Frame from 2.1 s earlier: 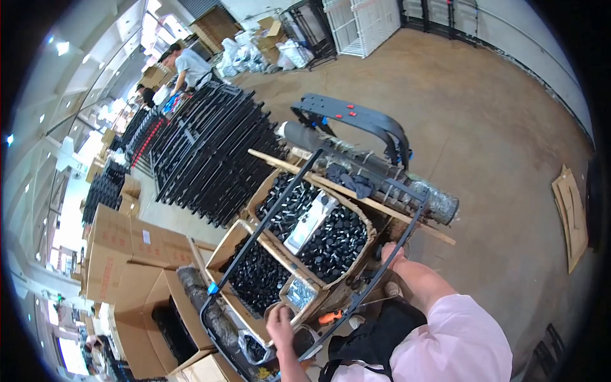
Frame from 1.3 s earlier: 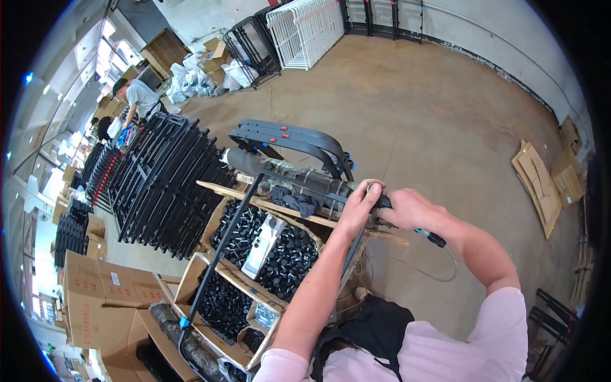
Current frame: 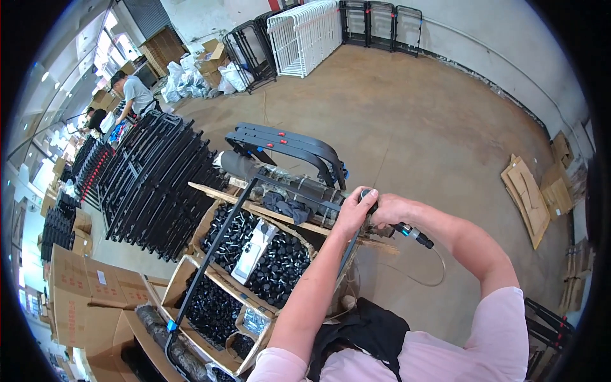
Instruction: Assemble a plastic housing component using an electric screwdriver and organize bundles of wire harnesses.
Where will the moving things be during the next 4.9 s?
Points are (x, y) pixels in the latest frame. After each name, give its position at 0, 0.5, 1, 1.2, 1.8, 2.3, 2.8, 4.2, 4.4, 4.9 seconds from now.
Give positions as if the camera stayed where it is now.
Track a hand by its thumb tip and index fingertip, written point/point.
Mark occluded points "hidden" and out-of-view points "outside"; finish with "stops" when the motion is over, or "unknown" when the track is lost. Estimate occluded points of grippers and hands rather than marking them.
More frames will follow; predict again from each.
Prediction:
black pneumatic drill with air hose: (370, 205) (308, 183) (236, 154) (236, 153) (237, 158) (239, 158) (214, 172) (184, 251) stops
left hand: (375, 192)/(377, 196) (308, 171)/(313, 177) (231, 142)/(238, 146) (232, 142)/(238, 146) (232, 147)/(239, 148) (234, 148)/(240, 150) (209, 160)/(216, 163) (177, 243)/(184, 242) (180, 241)/(186, 240) (174, 239)/(182, 240)
right hand: (375, 222)/(378, 224) (315, 201)/(326, 201) (240, 162)/(248, 163) (241, 162)/(251, 162) (242, 163)/(251, 165) (249, 169)/(255, 170) (220, 185)/(230, 181) (188, 264)/(201, 260) (198, 261)/(202, 260) (196, 258)/(200, 255)

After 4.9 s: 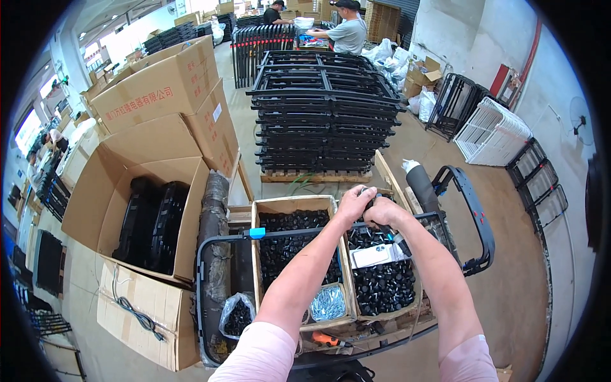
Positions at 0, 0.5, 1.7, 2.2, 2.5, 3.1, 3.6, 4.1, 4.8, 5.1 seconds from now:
black pneumatic drill with air hose: (369, 202) (394, 300) (393, 355) (393, 352) (401, 352) (300, 317) (265, 285) (269, 283) (268, 277) (265, 277)
left hand: (374, 190)/(374, 197) (403, 286)/(404, 289) (402, 349)/(401, 347) (406, 349)/(401, 346) (412, 350)/(407, 346) (286, 297)/(293, 301) (260, 271)/(257, 280) (263, 269)/(260, 278) (264, 263)/(254, 269) (263, 263)/(253, 267)
right hand: (368, 221)/(371, 223) (395, 317)/(405, 321) (390, 370)/(397, 359) (391, 368)/(394, 358) (396, 367)/(400, 353) (306, 336)/(305, 309) (270, 300)/(265, 277) (275, 298)/(270, 273) (267, 294)/(269, 266) (268, 293)/(268, 277)

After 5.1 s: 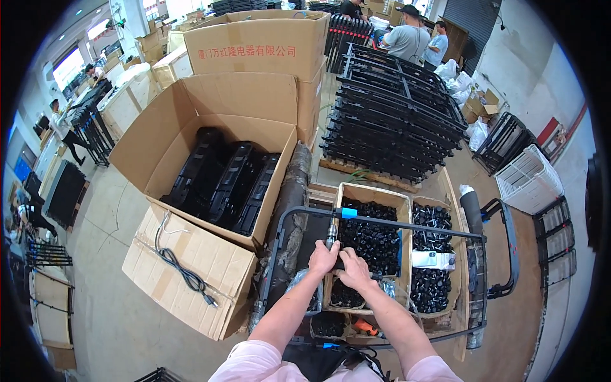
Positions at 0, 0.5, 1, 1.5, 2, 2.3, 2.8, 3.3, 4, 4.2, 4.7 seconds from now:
black pneumatic drill with air hose: (336, 257) (336, 260) (344, 267) (346, 264) (348, 262) (348, 261) (348, 261) (346, 265) (354, 359) (336, 377) (312, 377)
left hand: (338, 243)/(322, 245) (338, 245)/(319, 247) (348, 254)/(331, 254) (349, 250)/(333, 251) (351, 248)/(333, 246) (351, 245)/(334, 245) (352, 246)/(335, 246) (352, 250)/(335, 250) (362, 350)/(349, 347) (344, 373)/(333, 370) (312, 364)/(309, 366)
right hand: (337, 273)/(341, 257) (336, 276)/(340, 261) (343, 282)/(352, 260) (348, 279)/(354, 257) (349, 277)/(357, 250) (351, 274)/(357, 248) (350, 275)/(353, 258) (348, 280)/(352, 262) (352, 374)/(365, 356) outside/(345, 375) outside/(321, 372)

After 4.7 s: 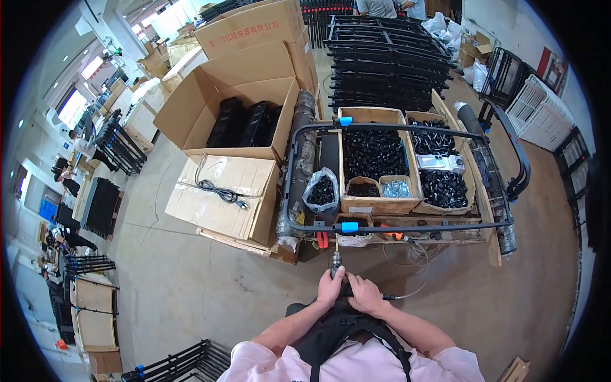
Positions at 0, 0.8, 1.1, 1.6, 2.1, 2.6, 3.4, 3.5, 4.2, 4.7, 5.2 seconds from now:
black pneumatic drill with air hose: (343, 284) (341, 279) (342, 277) (340, 275) (339, 278) (350, 282) (353, 275) (353, 274) (352, 277) (346, 294) (426, 281)
left hand: (341, 268)/(340, 275) (340, 261)/(336, 269) (340, 260)/(336, 267) (340, 257)/(336, 265) (339, 262)/(337, 269) (350, 264)/(348, 273) (352, 258)/(346, 265) (351, 257)/(345, 264) (353, 259)/(349, 266) (346, 282)/(342, 289) (401, 261)/(400, 262)
right hand: (350, 299)/(350, 274) (347, 294)/(350, 268) (346, 292)/(351, 264) (346, 288)/(348, 275) (346, 293)/(347, 279) (358, 294)/(361, 275) (359, 290)/(364, 262) (359, 289)/(365, 260) (358, 290)/(357, 275) (356, 309)/(356, 295) (418, 296)/(428, 289)

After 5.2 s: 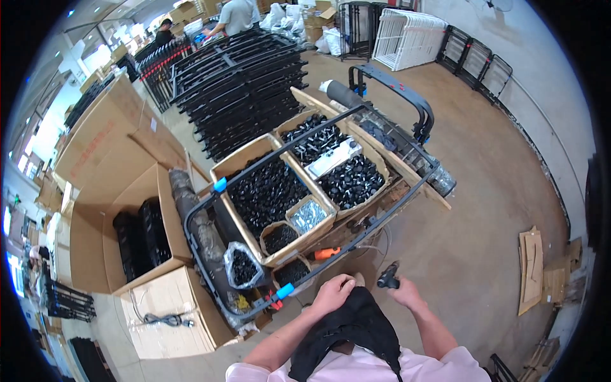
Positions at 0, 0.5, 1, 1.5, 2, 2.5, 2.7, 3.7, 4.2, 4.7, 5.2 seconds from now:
black pneumatic drill with air hose: (389, 277) (391, 208) (393, 210) (395, 212) stops
black threaded knob: hidden hidden (353, 212) (359, 153) (350, 111) (356, 113) (354, 114) (359, 115) (356, 113) stops
black threaded knob: hidden hidden hidden hidden (373, 183) (402, 188) (409, 187) (439, 180) stops
left hand: (353, 283)/(353, 281) (358, 202)/(355, 203) (362, 209)/(354, 206) (359, 154)/(356, 149) (353, 109)/(354, 104) (358, 113)/(361, 107) (358, 112)/(359, 105) stops
right hand: (391, 292)/(396, 277) (396, 225)/(399, 210) (397, 225)/(395, 219) (372, 192)/(372, 194) (379, 179)/(374, 181) (403, 187)/(401, 186) (410, 187)/(408, 185) (439, 182)/(438, 175) (434, 174)/(439, 174) (437, 179)/(445, 179) (438, 180)/(446, 181)

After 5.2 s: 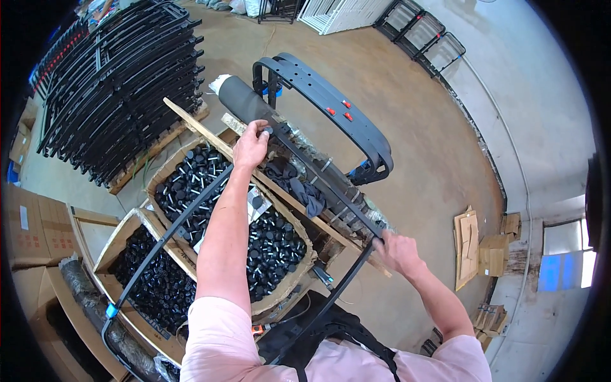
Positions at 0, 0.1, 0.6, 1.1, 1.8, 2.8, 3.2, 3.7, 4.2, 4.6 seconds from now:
black threaded knob: (375, 244) (381, 242) (378, 242) (375, 241) hidden hidden hidden hidden (376, 226) (376, 226)
black threaded knob: hidden hidden hidden hidden hidden hidden hidden (166, 192) (247, 275) (233, 299)
black threaded knob: hidden hidden hidden hidden hidden hidden hidden hidden (254, 270) (223, 270)
left hand: (270, 133)/(269, 126) (272, 135)/(271, 128) (268, 134)/(270, 126) (282, 137)/(267, 116) (264, 122)/(239, 105) (255, 140)/(245, 136) (176, 197)/(175, 192) (165, 194)/(164, 185) (244, 271)/(247, 265) (224, 298)/(230, 293)
right hand: (380, 248)/(392, 246) (385, 256)/(394, 251) (390, 250)/(390, 247) (378, 244)/(386, 242) (374, 239)/(386, 248) (377, 242)/(387, 240) (376, 242)/(386, 238) (376, 239)/(385, 235) (248, 259)/(248, 255) (226, 269)/(223, 263)

